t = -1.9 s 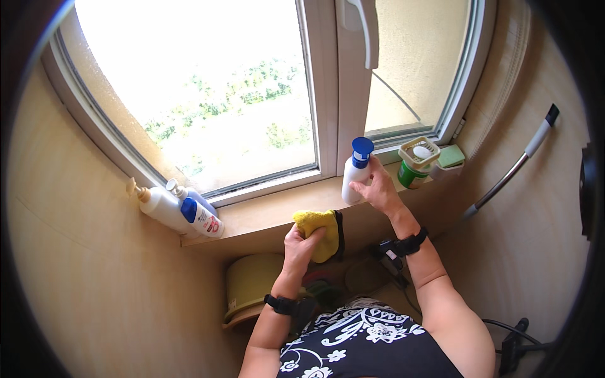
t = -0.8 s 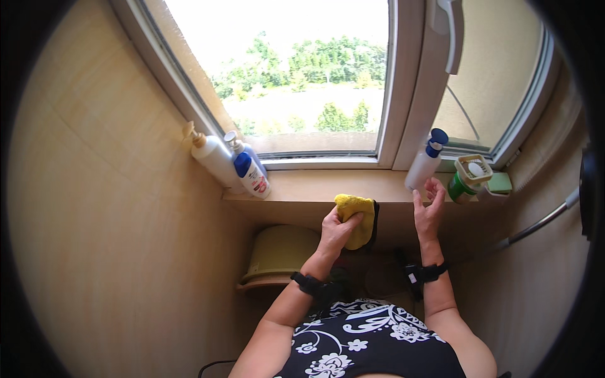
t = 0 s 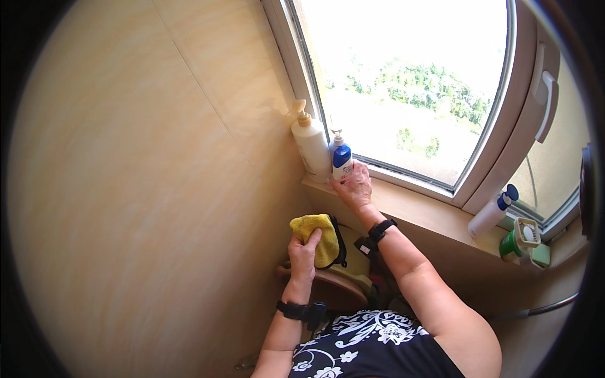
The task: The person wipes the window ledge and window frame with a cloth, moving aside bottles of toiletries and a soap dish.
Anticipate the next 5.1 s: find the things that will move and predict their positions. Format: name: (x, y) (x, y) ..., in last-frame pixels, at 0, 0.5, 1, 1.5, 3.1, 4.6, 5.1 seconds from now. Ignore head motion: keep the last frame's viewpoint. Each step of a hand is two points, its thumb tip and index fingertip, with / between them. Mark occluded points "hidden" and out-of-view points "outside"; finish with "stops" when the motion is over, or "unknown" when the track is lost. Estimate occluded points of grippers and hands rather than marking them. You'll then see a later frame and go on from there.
yellow cloth with black trim: (321, 238) (353, 211) (374, 204) (386, 216) (428, 276) (446, 230) (390, 190)
white shampoo bottle with blue cap: (342, 164) (371, 215) (406, 225) (411, 240) (439, 227) (501, 230) (501, 230)
left hand: (318, 226)/(315, 220) (365, 214)/(361, 195) (386, 205)/(381, 195) (398, 214)/(395, 207) (419, 273)/(434, 268) (450, 225)/(454, 224) (349, 173)/(337, 163)
right hand: (333, 179)/(352, 158) (367, 226)/(373, 199) (399, 238)/(412, 217) (422, 216)/(403, 224) (452, 216)/(444, 212) (437, 249)/(451, 231) (396, 201)/(397, 186)

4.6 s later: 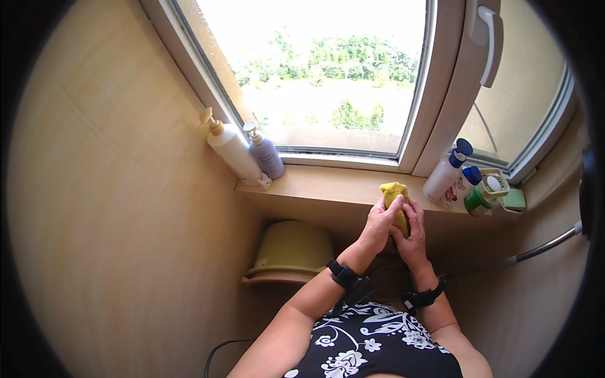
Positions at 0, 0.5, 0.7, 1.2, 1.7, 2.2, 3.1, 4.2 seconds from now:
yellow cloth with black trim: (396, 200) (324, 174) (319, 174) (324, 167) (337, 154) (358, 171) (354, 171) (375, 193)
lavender pump bottle: (265, 155) (265, 155) (264, 154) (274, 155) (323, 164) (338, 170) (365, 174) (324, 179)
left hand: (398, 194)/(403, 191) (276, 169)/(262, 162) (268, 148)/(246, 144) (277, 138)/(264, 139) (324, 157)/(317, 153) (337, 164)/(333, 156) (344, 178)/(341, 170) (308, 158)/(305, 161)
right hand: (391, 223)/(401, 200) (335, 184)/(331, 169) (332, 184)/(325, 169) (335, 176)/(335, 162) (341, 155)/(345, 138) (362, 171)/(364, 154) (356, 176)/(355, 160) (383, 184)/(369, 183)

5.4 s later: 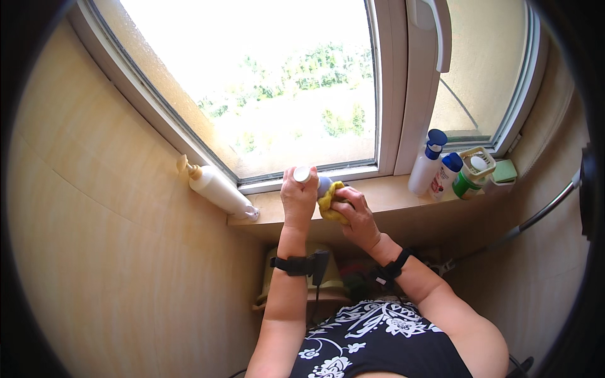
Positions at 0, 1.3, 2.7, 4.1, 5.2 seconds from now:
yellow cloth with black trim: (331, 203) (355, 197) (398, 226) (288, 200) (278, 218)
lavender pump bottle: (320, 186) (323, 191) (410, 165) stops
small white plastic clip: (251, 214) (251, 214) (251, 214) (252, 212) (246, 230)
left hand: (313, 167)/(305, 173) (307, 174)/(302, 177) (416, 180)/(396, 157) (262, 216)/(253, 214) (246, 230)/(250, 231)
right hand: (339, 211)/(334, 199) (370, 205)/(358, 190) (400, 226)/(398, 213) (292, 205)/(292, 188) (285, 218)/(276, 210)

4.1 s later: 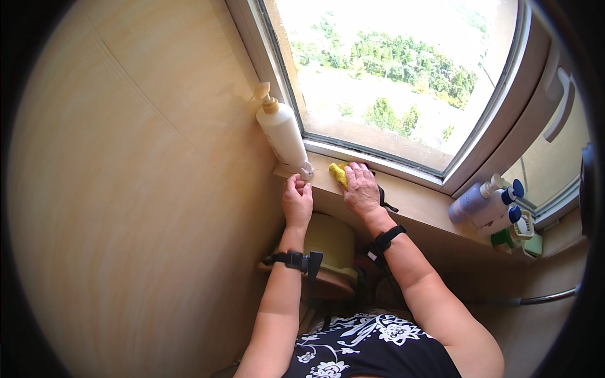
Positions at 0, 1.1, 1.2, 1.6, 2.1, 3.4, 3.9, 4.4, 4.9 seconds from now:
yellow cloth with black trim: (340, 174) (324, 188) (333, 183) (333, 195) (419, 201) (421, 254) (433, 277) (414, 251) (378, 228)
small white plastic clip: (306, 172) (291, 188) (289, 186) (313, 182) (402, 201) (441, 233) (461, 223) stops
left hand: (309, 179)/(300, 173) (286, 188)/(288, 190) (283, 186)/(286, 189) (303, 181)/(309, 182) (390, 196)/(391, 194) (434, 231)/(433, 224) (457, 225)/(459, 214) (416, 200)/(414, 196) (293, 129)/(255, 125)
right hand: (342, 181)/(349, 164) (330, 191)/(325, 179) (340, 186)/(336, 174) (338, 198)/(333, 187) (414, 202)/(419, 196) (431, 247)/(430, 242) (447, 271)/(444, 264) (432, 235)/(425, 229) (395, 228)/(381, 212)

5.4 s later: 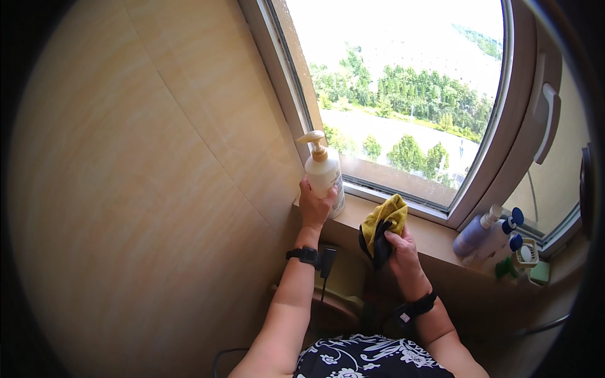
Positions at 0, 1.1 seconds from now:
yellow cloth with black trim: (381, 225) (336, 203)
large white bottle with gold pump: (324, 179) (291, 228)
left hand: (336, 188)/(314, 175) (302, 231)/(276, 218)
right hand: (385, 215)/(387, 197) (335, 208)/(338, 190)

